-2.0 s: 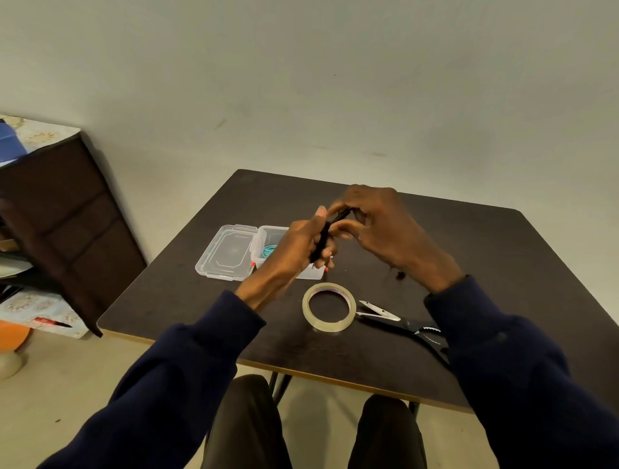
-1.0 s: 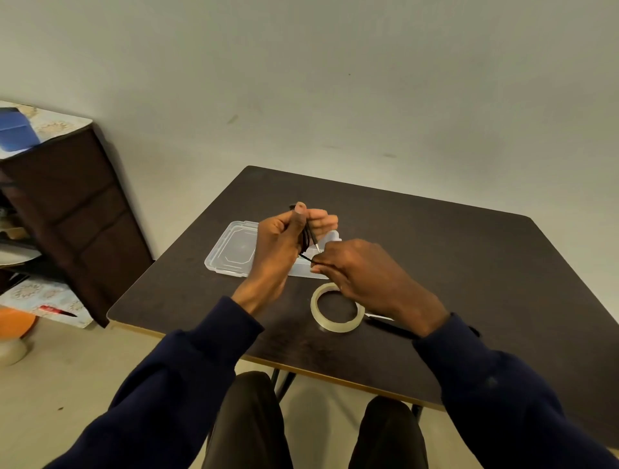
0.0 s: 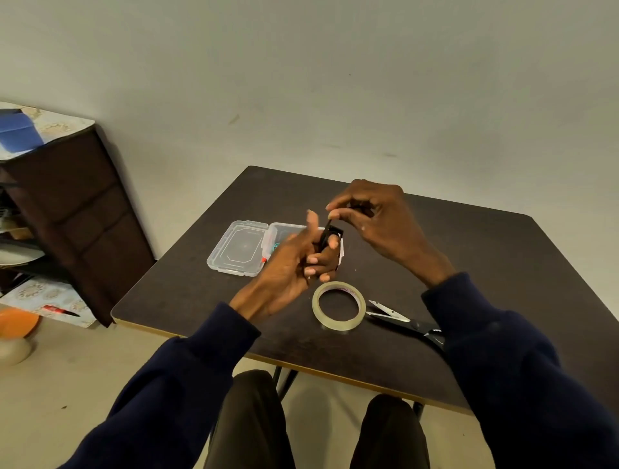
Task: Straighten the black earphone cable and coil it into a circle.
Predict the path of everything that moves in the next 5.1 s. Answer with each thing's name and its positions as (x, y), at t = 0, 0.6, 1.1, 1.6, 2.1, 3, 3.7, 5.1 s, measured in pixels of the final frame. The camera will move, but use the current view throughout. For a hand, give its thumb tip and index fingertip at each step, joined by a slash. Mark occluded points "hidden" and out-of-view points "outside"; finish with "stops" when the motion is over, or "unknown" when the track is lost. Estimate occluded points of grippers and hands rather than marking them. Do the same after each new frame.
black earphone cable: (329, 237) (312, 232) (310, 228) (305, 226) (315, 234) (328, 223) (327, 231) (333, 231)
left hand: (317, 215)/(336, 249) (302, 215)/(314, 217) (301, 207)/(318, 215) (296, 209)/(305, 216) (312, 215)/(332, 224) (313, 217)/(328, 222) (322, 227)/(332, 240) (322, 225)/(332, 246)
right hand: (333, 211)/(330, 207) (328, 243)/(320, 236) (328, 251)/(320, 248) (323, 243)/(314, 241) (326, 251)/(319, 246) (348, 255)/(341, 245) (341, 257)/(336, 236) (342, 254)/(332, 244)

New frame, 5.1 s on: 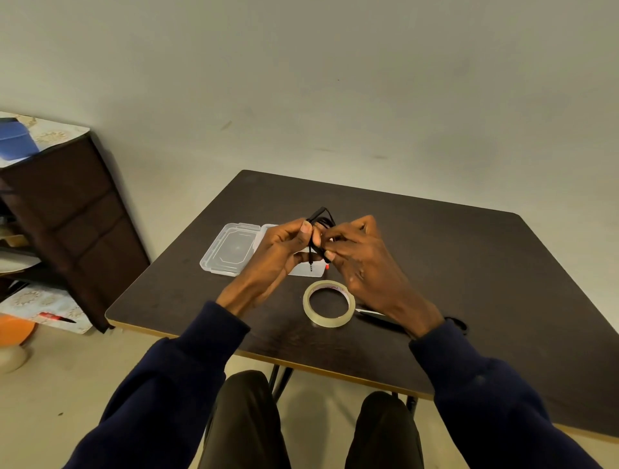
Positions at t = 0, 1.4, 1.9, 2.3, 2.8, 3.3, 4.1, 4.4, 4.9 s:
left hand: (309, 224)/(318, 245) (299, 215)/(319, 224) (300, 220)/(320, 226) (301, 219)/(316, 231) (301, 222)/(317, 231) (301, 219)/(318, 232) (301, 222)/(317, 234) (307, 229)/(324, 245) (304, 230)/(316, 234)
right hand: (329, 253)/(319, 243) (305, 255)/(299, 255) (312, 255)/(306, 262) (314, 251)/(311, 258) (309, 251)/(311, 246) (300, 248)/(299, 240) (316, 242)/(314, 239) (317, 249)/(317, 246) (321, 258)/(322, 247)

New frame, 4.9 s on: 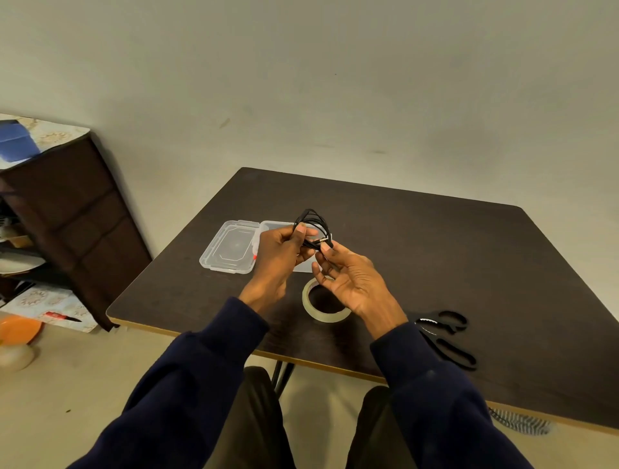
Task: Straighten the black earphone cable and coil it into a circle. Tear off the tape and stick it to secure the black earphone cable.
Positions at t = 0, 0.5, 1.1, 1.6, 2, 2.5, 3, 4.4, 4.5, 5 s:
black earphone cable: (312, 228) (315, 235) (310, 234) (310, 234) (309, 240) (292, 253) (280, 278) (305, 304) stops
black-handled scissors: (429, 329) (429, 329) (429, 329) (429, 329) (429, 329) (429, 329) (429, 329) (429, 329) (429, 329) (405, 321)
left hand: (303, 226)/(314, 230) (308, 230)/(320, 232) (310, 236)/(316, 240) (300, 231)/(314, 238) (299, 235)/(312, 237) (281, 248)/(293, 249) (270, 276)/(281, 276) (300, 296)/(303, 284) (303, 304)/(309, 290) (308, 316)/(308, 306)
right hand: (320, 253)/(321, 243) (328, 247)/(342, 228) (320, 254)/(322, 248) (316, 259)/(320, 256) (330, 254)/(329, 254) (354, 263)/(349, 256) (286, 282)/(289, 270) (323, 289)/(319, 277) (345, 285)/(337, 275) (389, 317)/(404, 288)

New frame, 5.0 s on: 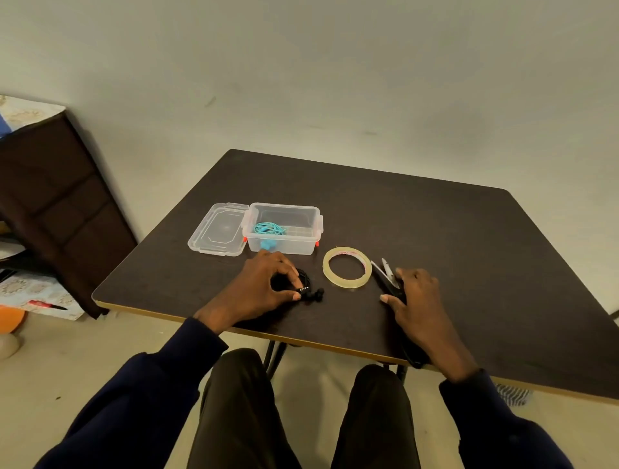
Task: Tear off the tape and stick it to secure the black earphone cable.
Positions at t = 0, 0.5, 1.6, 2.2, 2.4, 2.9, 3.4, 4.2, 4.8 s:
black earphone cable: (293, 284) (305, 291) stops
roll of clear tape: (346, 267) (346, 266) (350, 252) (346, 235) (339, 242) (344, 237) (340, 255) (353, 245) (360, 246)
black-handled scissors: (397, 298) (415, 312) stops
left hand: (300, 296)/(301, 286) (333, 274)/(336, 252) (343, 240)/(346, 239) (323, 220)/(335, 222) (328, 212)/(337, 231) (323, 222)/(334, 228) (335, 228)/(338, 243) (336, 240)/(343, 238) (336, 246)/(355, 239)
right hand: (381, 296)/(396, 267) (360, 283)/(353, 274) (371, 248)/(369, 229) (368, 229)/(363, 222) (353, 233)/(351, 223) (354, 238)/(354, 229) (346, 249)/(342, 231) (371, 242)/(367, 231) (380, 238)/(373, 228)

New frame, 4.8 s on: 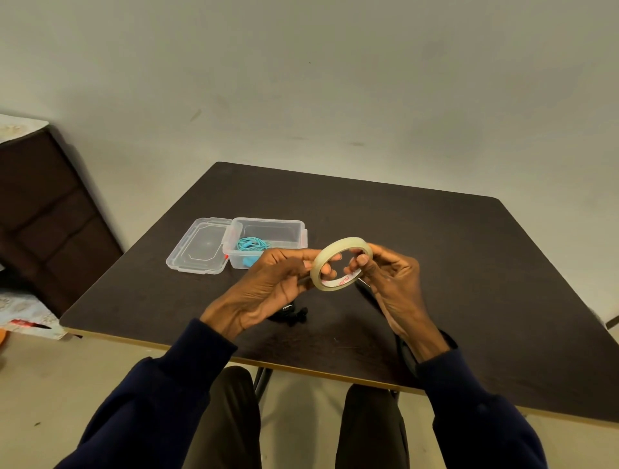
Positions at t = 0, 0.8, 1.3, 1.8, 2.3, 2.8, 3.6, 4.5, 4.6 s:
roll of clear tape: (340, 264) (340, 268) (339, 271) (334, 282) (337, 268) (334, 270) (340, 282) (328, 284) (329, 282)
left hand: (313, 266)/(334, 258) (327, 263)/(337, 261) (321, 262)/(329, 261) (335, 262)/(336, 281) (324, 249)/(335, 255) (314, 249)/(322, 256) (338, 264)/(332, 281) (316, 262)/(324, 264) (318, 259)/(324, 265)
right hand: (360, 256)/(354, 245) (357, 259)/(348, 248) (355, 262)/(352, 249) (336, 270)/(327, 258) (348, 264)/(346, 256) (345, 271)/(343, 261) (333, 281)/(330, 265) (339, 286)/(336, 268) (338, 282)/(337, 259)

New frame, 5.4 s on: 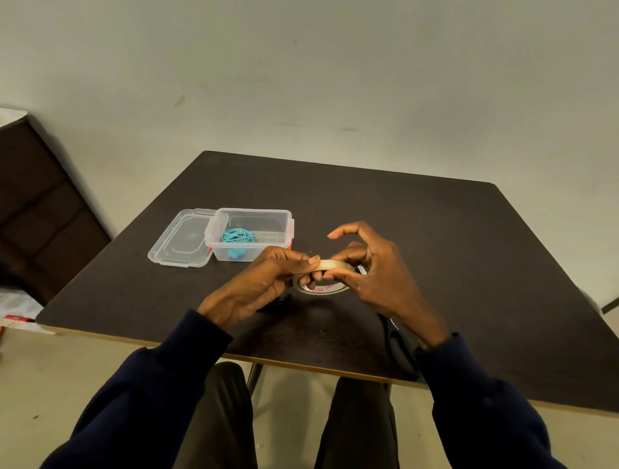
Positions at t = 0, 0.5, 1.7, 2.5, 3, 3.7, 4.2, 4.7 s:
roll of clear tape: (326, 277) (324, 282) (321, 287) (322, 287) (310, 266) (327, 270) (325, 266) (316, 277)
left hand: (315, 262)/(324, 274) (309, 270)/(320, 278) (310, 275)/(317, 287) (302, 281)/(322, 282) (281, 256)/(295, 245) (314, 262)/(324, 270) (305, 264)/(321, 259) (301, 261)/(311, 275)
right hand: (325, 273)/(333, 236) (330, 276)/(334, 242) (331, 282)/(331, 253) (335, 276)/(338, 255) (331, 270)/(330, 256) (324, 265)/(318, 252) (337, 262)/(332, 252) (325, 275)/(317, 259)

